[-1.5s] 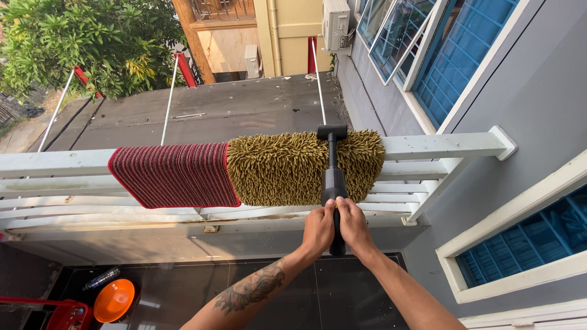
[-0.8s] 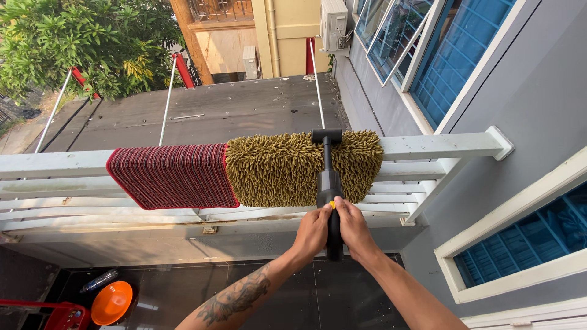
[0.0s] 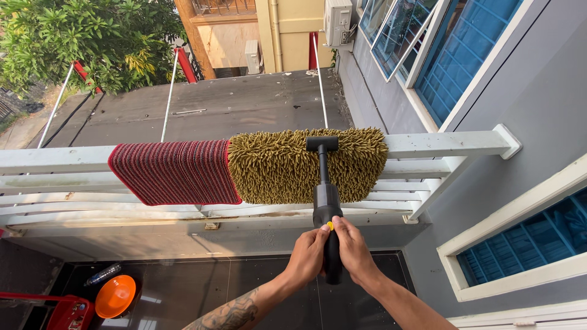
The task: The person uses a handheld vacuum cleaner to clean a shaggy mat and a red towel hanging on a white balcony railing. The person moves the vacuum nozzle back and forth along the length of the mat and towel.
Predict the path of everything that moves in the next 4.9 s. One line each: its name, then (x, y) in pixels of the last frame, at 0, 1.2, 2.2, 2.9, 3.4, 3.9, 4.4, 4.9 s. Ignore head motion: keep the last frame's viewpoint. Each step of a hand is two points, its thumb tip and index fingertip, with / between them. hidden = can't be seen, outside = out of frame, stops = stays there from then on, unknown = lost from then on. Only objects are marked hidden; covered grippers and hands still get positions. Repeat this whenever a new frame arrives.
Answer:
black handheld vacuum cleaner: (327, 203) (318, 189) (310, 208) (305, 207) (301, 210) (293, 204) (286, 196) (279, 187)
left hand: (325, 222)/(334, 242) (316, 206)/(323, 223) (307, 235)/(318, 250) (301, 234)/(310, 251) (298, 237)/(307, 252) (287, 231)/(294, 247) (282, 221)/(288, 240) (275, 209)/(280, 228)
right hand: (337, 216)/(325, 224) (328, 199)/(318, 209) (320, 225)/(310, 237) (313, 224)/(304, 235) (310, 227)/(299, 239) (300, 221)/(291, 230) (294, 211)/(285, 221) (285, 198)/(278, 210)

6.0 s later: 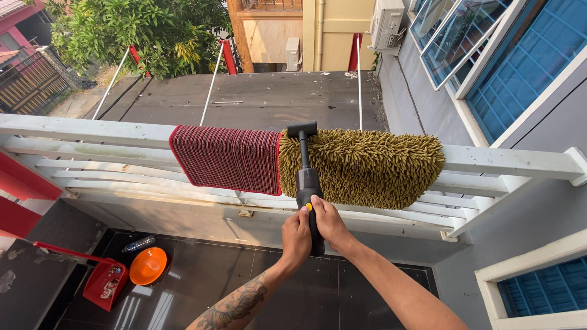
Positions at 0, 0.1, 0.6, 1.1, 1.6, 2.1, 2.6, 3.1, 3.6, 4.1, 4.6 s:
black handheld vacuum cleaner: (308, 184) (309, 194) (304, 183) (310, 194) (360, 212) (426, 235) (429, 240) (427, 255) (426, 241) (429, 248) (425, 259)
left hand: (303, 206)/(309, 224) (304, 218)/(308, 236) (301, 206)/(305, 222) (303, 225)/(303, 234) (297, 191)/(297, 181) (334, 164)/(329, 135) (342, 160)/(332, 137) stops
right hand: (314, 195)/(306, 210) (316, 209)/(309, 222) (309, 195)/(308, 214) (324, 214)/(320, 227) (367, 241)/(373, 259) (426, 270)/(431, 290) (425, 273)/(428, 291) (423, 287)/(426, 303) (421, 273)/(426, 290) (424, 283)/(429, 299) (421, 294)/(421, 307)

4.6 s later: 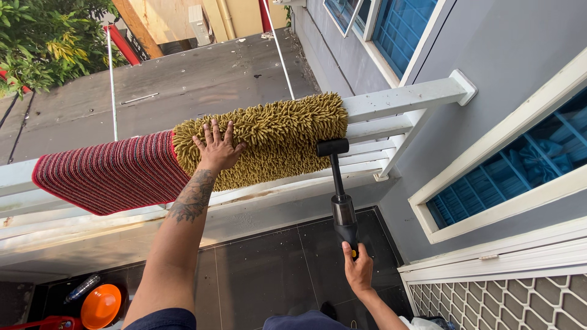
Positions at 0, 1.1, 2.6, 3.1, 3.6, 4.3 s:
black handheld vacuum cleaner: (343, 212) (345, 194) (330, 198) (325, 199) (321, 217) (313, 219)
left hand: (245, 143)/(230, 122) (245, 142)/(231, 120) (233, 146)/(229, 130) (233, 147)/(230, 130) (242, 154)/(239, 137) (237, 158)/(232, 136)
right hand: (344, 245)/(349, 255) (355, 228)/(351, 238) (340, 232)/(339, 241) (336, 235)/(333, 244) (333, 252)/(332, 260) (325, 254)/(325, 262)

